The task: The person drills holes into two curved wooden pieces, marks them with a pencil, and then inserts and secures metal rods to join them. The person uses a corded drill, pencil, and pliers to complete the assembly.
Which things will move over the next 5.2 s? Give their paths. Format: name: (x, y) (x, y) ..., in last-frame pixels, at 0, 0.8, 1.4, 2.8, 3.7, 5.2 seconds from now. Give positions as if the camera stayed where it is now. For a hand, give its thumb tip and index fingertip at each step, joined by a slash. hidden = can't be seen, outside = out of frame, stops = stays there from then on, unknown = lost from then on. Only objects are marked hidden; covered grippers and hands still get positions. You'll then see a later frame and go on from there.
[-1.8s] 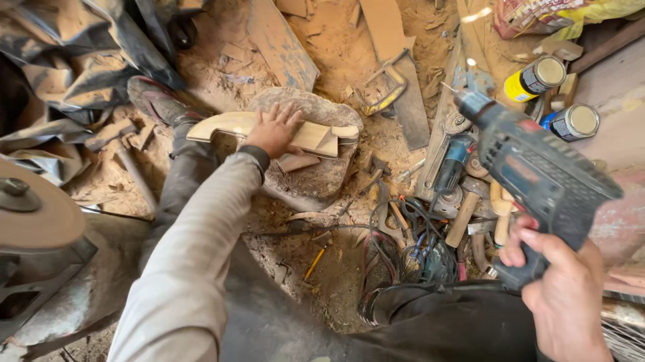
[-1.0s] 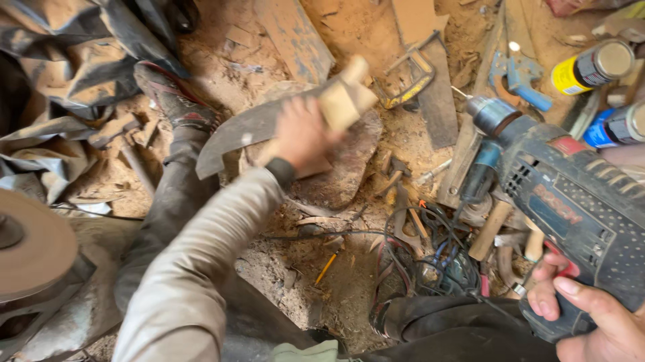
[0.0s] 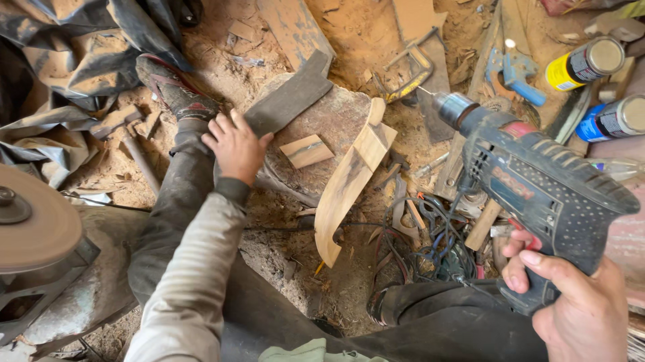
corded electric drill: (534, 181) (528, 226) (405, 224) (380, 221) (380, 216) (374, 217)
light curved wooden piece: (348, 181) (344, 236) (359, 247) stops
dark curved wooden piece: (277, 108) (217, 158) stops
left hand: (280, 137)/(238, 112) (349, 201)/(346, 189) (339, 208)/(342, 202) (338, 213)/(343, 209) stops
right hand: (538, 260)/(527, 238) (545, 312)/(525, 275) (443, 287)/(437, 268) (412, 274)/(404, 260) (413, 267)/(406, 256) (402, 264)/(400, 257)

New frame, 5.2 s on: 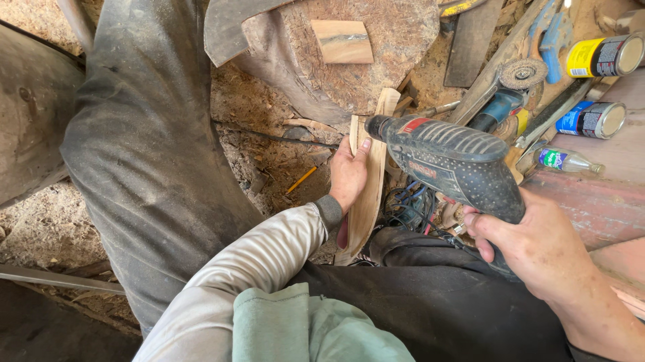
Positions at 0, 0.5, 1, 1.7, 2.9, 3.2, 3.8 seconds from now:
corded electric drill: (450, 163) (448, 159) (440, 154) (436, 148) (434, 143) (439, 142) (429, 146)
right hand: (475, 222)/(469, 214) (473, 219)/(465, 209) (467, 214)/(457, 208) (460, 204)/(452, 205) (461, 205)/(442, 193) (467, 209)/(448, 195) (452, 207)/(448, 207)

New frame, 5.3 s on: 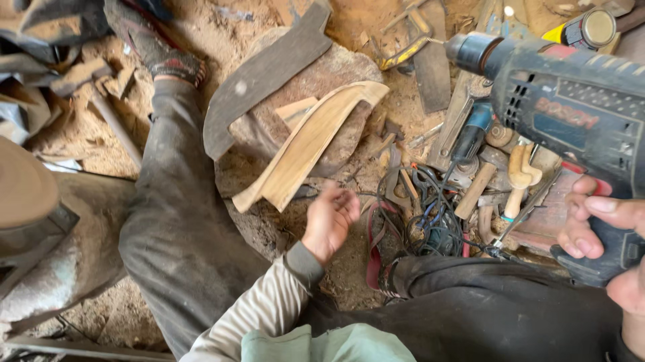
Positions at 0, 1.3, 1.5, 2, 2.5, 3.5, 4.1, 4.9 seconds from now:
corded electric drill: (574, 116) (415, 179) (411, 179) (412, 180) (407, 178) (402, 177) (403, 175) (406, 171)
light curved wooden piece: (307, 146) (349, 225) (354, 225) stops
left hand: (326, 171)/(341, 174) (340, 170)/(347, 171) (340, 172)/(347, 170) (340, 174)/(347, 170) stops
right hand: (619, 204)/(583, 195) (449, 228)/(440, 222) (443, 228)/(438, 221) (439, 227)/(434, 218) (436, 225)/(430, 215) (432, 224)/(425, 216) (431, 220)/(426, 213) (436, 216)/(429, 208)

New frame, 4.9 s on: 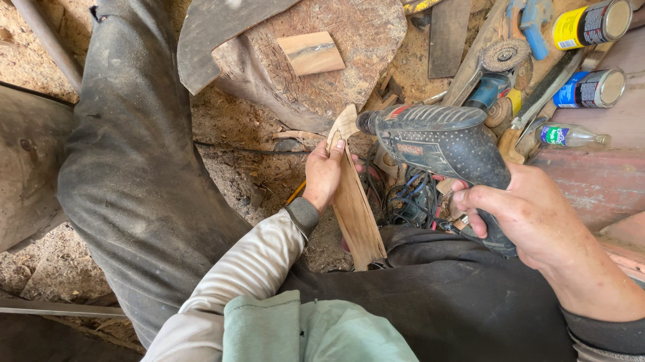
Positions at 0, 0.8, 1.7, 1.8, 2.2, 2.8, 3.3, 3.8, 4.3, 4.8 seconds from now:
corded electric drill: (439, 143) (435, 140) (414, 146) (408, 147) (404, 145) (404, 146) (399, 144) (498, 93) (402, 51) (385, 49)
light curved wooden piece: (351, 194) (352, 195) (348, 202) (347, 203) (347, 202) (347, 201) (346, 202) (348, 200) (228, 151) (230, 164)
left hand: (342, 136)/(350, 136) (344, 136)/(350, 135) (337, 145)/(346, 143) (337, 146)/(345, 145) (337, 146)/(346, 144) (339, 145)/(348, 145) (337, 144)/(345, 142) (338, 136)/(345, 137) (168, 86)/(188, 80) (160, 82)/(188, 81)
right hand: (465, 199)/(456, 188) (461, 190)/(442, 183) (435, 197)/(434, 200) (432, 196)/(433, 202) (425, 196)/(426, 202) (424, 197)/(427, 202) (417, 194)/(418, 198) (524, 162)/(503, 152) (392, 67)/(385, 60) (358, 80)/(348, 85)

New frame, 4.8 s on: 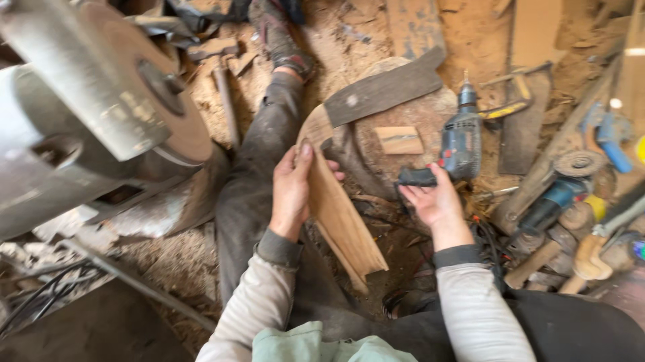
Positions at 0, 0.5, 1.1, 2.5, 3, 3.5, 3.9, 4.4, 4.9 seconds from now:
light curved wooden piece: (333, 206) (348, 208) (537, 141) (460, 174) (357, 223) (298, 264) (284, 261) (372, 296) (375, 298)
dark curved wooden piece: (378, 93) (378, 93) (398, 86) (406, 190) (372, 175) (304, 219) (289, 227) (429, 276) (440, 277)
yellow pencil: (362, 251) (362, 251) (362, 251) (362, 251) (362, 251) (362, 251) (400, 232) (587, 342) outside
left hand: (307, 146)/(320, 148) (318, 144)/(328, 143) (352, 117)/(337, 74) (391, 183)/(387, 144) (351, 244)/(376, 192) (271, 296)/(329, 243) (260, 301)/(288, 269) (357, 305)/(365, 296) (373, 304)/(371, 300)
right hand: (435, 163)/(426, 166) (381, 244)/(388, 227) (506, 194)/(504, 179) (454, 242)/(446, 220) (368, 279)/(372, 261) (370, 248)/(367, 241) (415, 242)/(393, 232) outside (499, 350)/(515, 350)

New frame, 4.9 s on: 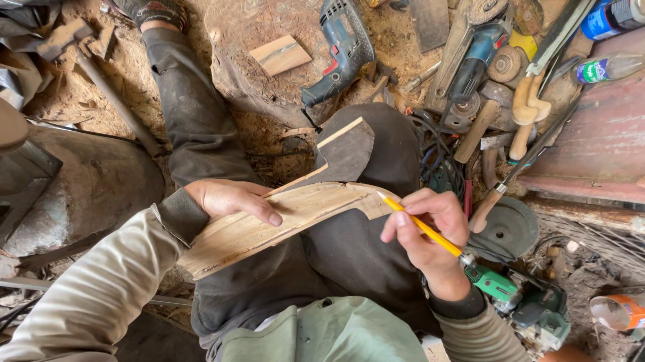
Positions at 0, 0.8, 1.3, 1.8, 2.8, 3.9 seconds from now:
light curved wooden piece: (287, 217) (291, 220) (299, 214) (300, 215) (303, 216) (228, 106)
dark curved wooden piece: (328, 169) (328, 177) (323, 194) (322, 196) (320, 201) outside
yellow pencil: (423, 227) (427, 228) (439, 205) (439, 207) (438, 212) hidden
left hand: (276, 223)/(292, 222) (277, 233)/(300, 218) (274, 234)/(308, 199) (274, 232)/(306, 198) (276, 235)/(310, 202) (165, 58)/(243, 51)
right hand: (402, 215)/(417, 209) (407, 212)/(419, 212) (416, 198)/(425, 203) (416, 199)/(424, 203) (413, 202)/(422, 205) (359, 124)/(368, 95)

